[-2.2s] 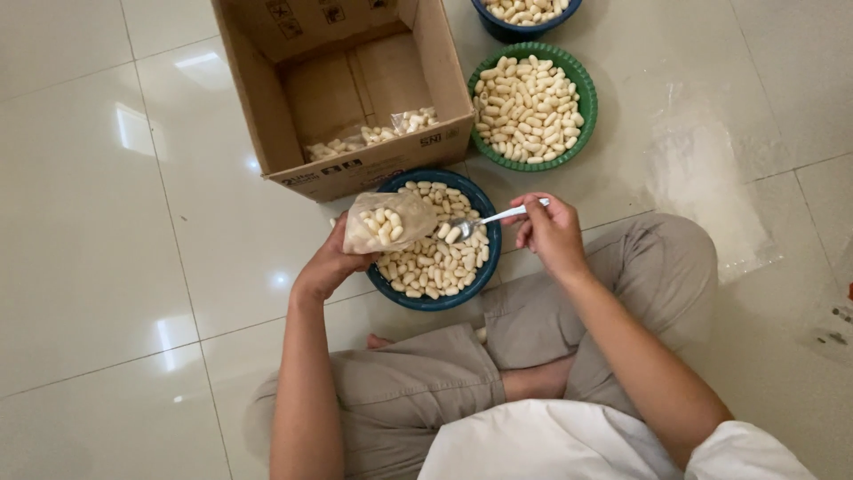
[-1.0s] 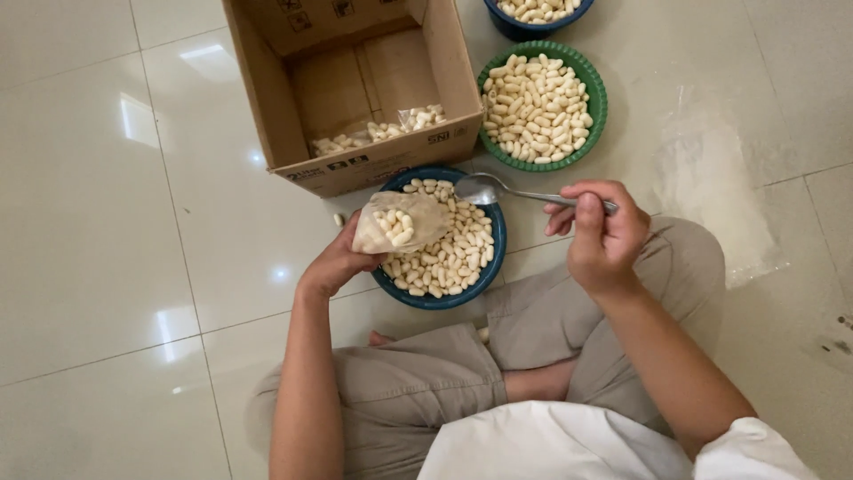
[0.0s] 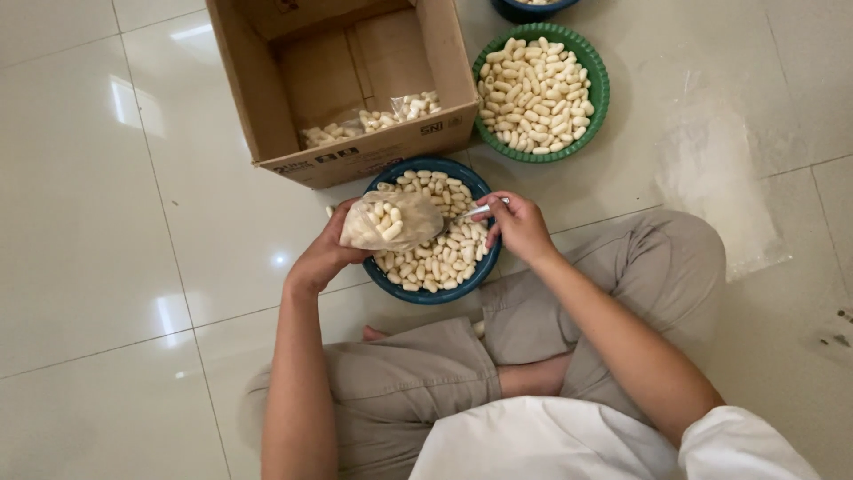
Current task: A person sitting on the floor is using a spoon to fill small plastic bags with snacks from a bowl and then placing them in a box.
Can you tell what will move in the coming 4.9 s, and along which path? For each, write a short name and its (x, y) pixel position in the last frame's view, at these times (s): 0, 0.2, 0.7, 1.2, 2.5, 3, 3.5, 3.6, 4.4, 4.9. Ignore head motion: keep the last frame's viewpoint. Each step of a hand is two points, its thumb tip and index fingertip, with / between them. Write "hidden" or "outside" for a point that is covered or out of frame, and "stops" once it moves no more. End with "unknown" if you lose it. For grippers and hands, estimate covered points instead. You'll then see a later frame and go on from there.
metal spoon: (469, 213) (469, 216) (485, 204) (553, 171) (455, 223) (464, 207) (459, 211) (460, 210) (539, 171) (447, 208)
right hand: (494, 199)/(482, 203) (496, 198)/(484, 203) (517, 185)/(505, 189) (627, 139)/(604, 149) (469, 220)/(455, 219) (491, 200)/(479, 199) (484, 206)/(470, 205) (488, 203)/(475, 204) (599, 149)/(582, 152) (491, 226)/(470, 209)

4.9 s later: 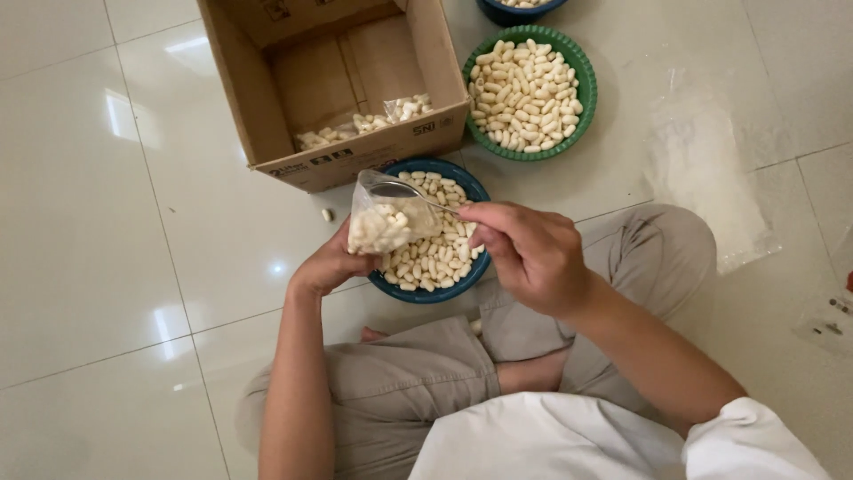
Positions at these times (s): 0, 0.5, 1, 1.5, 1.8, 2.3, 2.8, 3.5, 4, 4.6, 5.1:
metal spoon: (437, 205) (497, 193) (454, 213) (453, 219) (459, 212) (533, 152) (449, 194) (460, 220) hidden hidden hidden
small clear plastic bag of snacks: (386, 216) (365, 206) (353, 200) (357, 200) (360, 198) (381, 203) (372, 206) (408, 209) (431, 202) (437, 223) (434, 235)
left hand: (376, 266)/(376, 203) (370, 262)/(365, 211) (360, 250)/(357, 206) (363, 250)/(358, 205) (364, 248)/(357, 205) (373, 250)/(364, 202) (373, 252)/(369, 211) (407, 260)/(415, 224) (453, 235)/(414, 189) (416, 211)/(427, 205) (406, 207)/(422, 199)
right hand: (481, 222)/(460, 206) (532, 182)/(519, 185) (478, 207)/(465, 204) (478, 208)/(466, 207) (487, 200)/(475, 200) (598, 134)/(579, 133) (510, 204)/(484, 196) (472, 223)/(461, 186) (460, 196)/(454, 193) (455, 199)/(450, 196) (432, 224)/(429, 213)

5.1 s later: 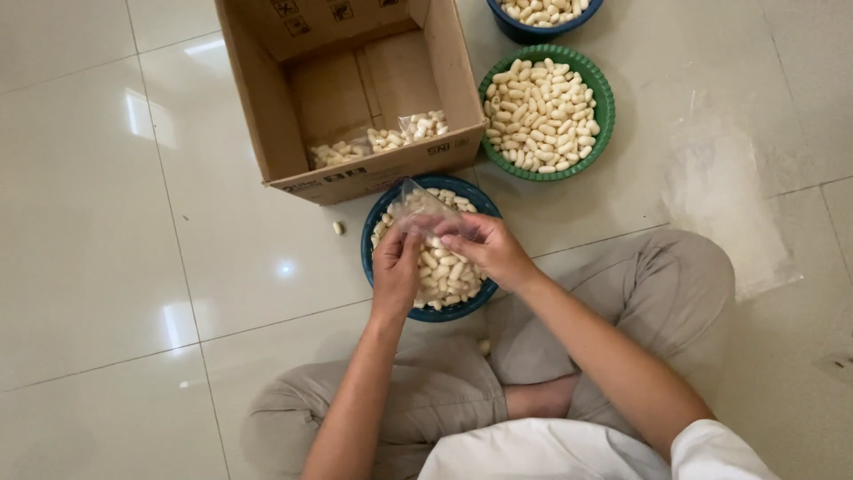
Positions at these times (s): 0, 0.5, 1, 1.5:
small clear plastic bag of snacks: (443, 256) (446, 276) (434, 270) (449, 259)
left hand: (414, 227)/(431, 219) (419, 236)/(430, 241) (403, 237)/(405, 254) (450, 283)/(453, 223)
right hand: (441, 245)/(438, 233) (455, 233)/(452, 235) (462, 242)/(457, 254) (468, 228)/(471, 239)

